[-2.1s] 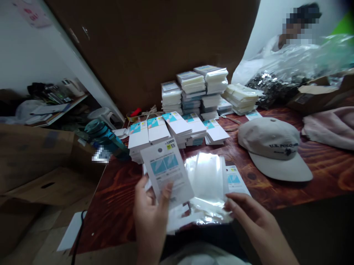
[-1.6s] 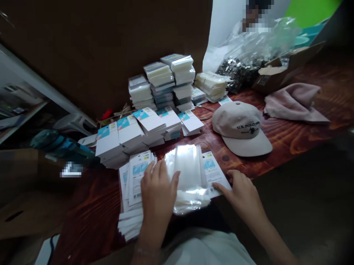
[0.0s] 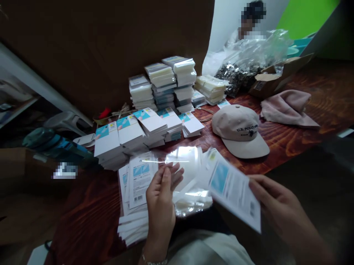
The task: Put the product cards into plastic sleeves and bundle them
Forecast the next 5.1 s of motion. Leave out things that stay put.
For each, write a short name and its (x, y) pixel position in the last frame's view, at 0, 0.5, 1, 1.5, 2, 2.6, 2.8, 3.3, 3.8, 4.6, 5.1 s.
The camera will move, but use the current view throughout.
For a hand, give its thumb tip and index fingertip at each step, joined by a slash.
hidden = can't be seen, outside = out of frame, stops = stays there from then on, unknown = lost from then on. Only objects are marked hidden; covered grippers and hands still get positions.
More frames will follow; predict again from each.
white and blue product card: (233, 191) (202, 190) (196, 186) (182, 179) (192, 196) (139, 177) stops
white and blue product card: hidden (218, 169) (218, 169) (218, 169) (218, 169) (218, 169) (220, 169) (232, 161) (220, 207) (211, 193) (199, 192)
clear plastic sleeve: (166, 168) (181, 183) (191, 183) (183, 178) (193, 195) (139, 177) stops
clear plastic sleeve: hidden hidden hidden hidden hidden (189, 177) (189, 177) (179, 154) (177, 185) (184, 192) (194, 189)
left hand: (170, 169)/(170, 166) (178, 181)/(185, 178) (168, 180)/(171, 172) (180, 192)/(190, 189) (177, 205)/(179, 191) (164, 180)/(151, 172) (185, 175)/(176, 165) (179, 169)/(167, 156) (175, 178)/(175, 177) (176, 185)/(183, 180) (178, 188)/(185, 186)
right hand: (244, 183)/(239, 182) (222, 183)/(220, 185) (220, 201)/(218, 205) (203, 199)/(204, 201) unknown

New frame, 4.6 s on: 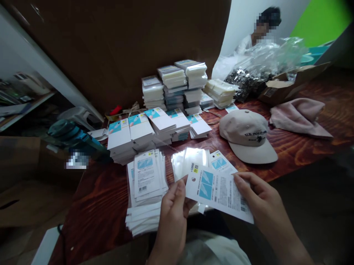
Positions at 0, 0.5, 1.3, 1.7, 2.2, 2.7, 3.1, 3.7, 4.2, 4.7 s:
white and blue product card: (218, 191) (206, 190) (227, 226) (149, 176) stops
white and blue product card: (223, 166) (223, 166) (223, 166) (223, 166) (223, 166) (235, 167) (238, 166) (244, 234) (220, 199) (199, 191)
clear plastic sleeve: (191, 189) (200, 188) (228, 225) (149, 176) stops
clear plastic sleeve: hidden hidden hidden (195, 178) (195, 178) (195, 178) (190, 163) (181, 164) (186, 190) (191, 188)
left hand: (185, 181)/(191, 177) (187, 184)/(193, 183) (196, 213)/(200, 195) (136, 191)/(128, 186) (143, 192)/(133, 188) (194, 177)/(185, 165) (193, 173)/(185, 161) (187, 175)/(188, 175) (189, 187)/(193, 189) (184, 191)/(190, 183)
right hand: (233, 178)/(231, 178) (231, 199)/(231, 203) (214, 200)/(206, 197) (231, 181)/(245, 175) (229, 180)/(242, 177) (240, 178)/(245, 175) (244, 176)/(249, 174) (248, 193)/(245, 200) (239, 185)/(237, 183) (227, 197)/(228, 202)

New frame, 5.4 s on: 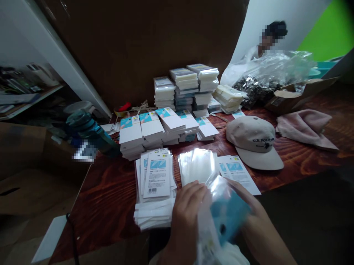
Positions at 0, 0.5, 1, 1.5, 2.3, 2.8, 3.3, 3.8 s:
white and blue product card: (222, 213) (158, 171) (153, 170) (151, 172) stops
white and blue product card: (241, 175) (241, 175) (241, 175) (242, 169) (240, 212) (229, 198) (226, 198) (203, 191)
clear plastic sleeve: (222, 213) (158, 171) (153, 170) (151, 172) stops
clear plastic sleeve: hidden (202, 178) (202, 178) (202, 178) (189, 152) (184, 167) (193, 180) (195, 188)
left hand: (205, 202)/(210, 190) (150, 182)/(137, 179) (157, 175)/(139, 172) (199, 171)/(189, 162) (195, 164)/(185, 160) (195, 176)/(189, 171) (196, 175)/(191, 173) (187, 179)/(186, 175)
right hand: (224, 192)/(220, 182) (236, 182)/(253, 178) (237, 182)/(253, 177) (246, 176)/(253, 168) (250, 189)/(241, 191) (243, 182)/(236, 180) (251, 187)/(243, 179) (232, 198)/(229, 204)

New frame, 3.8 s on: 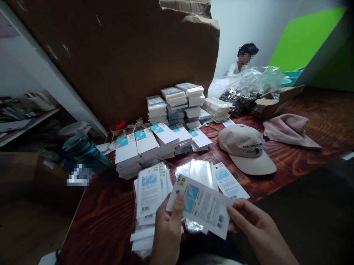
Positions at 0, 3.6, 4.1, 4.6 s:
white and blue product card: (230, 183) (184, 205) (189, 194) (191, 192)
clear plastic sleeve: hidden (152, 201) (189, 193) (192, 192)
left hand: (183, 194)/(183, 190) (153, 194)/(157, 190) (182, 193)/(187, 197) (193, 201)/(193, 199)

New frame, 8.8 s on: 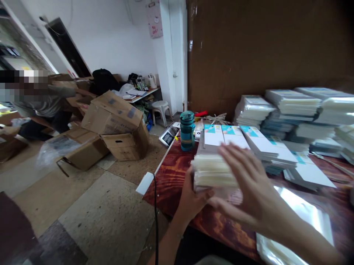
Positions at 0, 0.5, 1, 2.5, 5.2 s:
stack of sleeved product cards: (216, 177) (217, 183) (216, 182) (222, 183) (220, 184)
left hand: (212, 192)/(197, 166) (213, 196)/(202, 172) (211, 195)/(198, 166) (216, 201)/(201, 173) (221, 196)/(212, 191)
right hand: (216, 195)/(223, 153) (235, 193)/(234, 148) unknown

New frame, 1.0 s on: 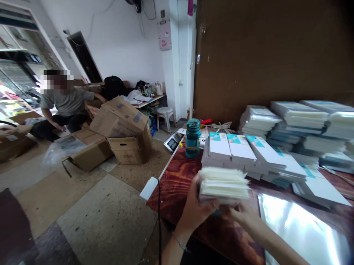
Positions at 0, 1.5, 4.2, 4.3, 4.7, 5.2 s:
stack of sleeved product cards: (223, 190) (229, 191) (227, 192) (228, 188) (279, 207) (339, 235)
left hand: (218, 203)/(205, 172) (224, 209)/(207, 180) (228, 204)/(218, 199) (229, 200)/(220, 198) (264, 193)/(275, 210) (308, 211)/(316, 214)

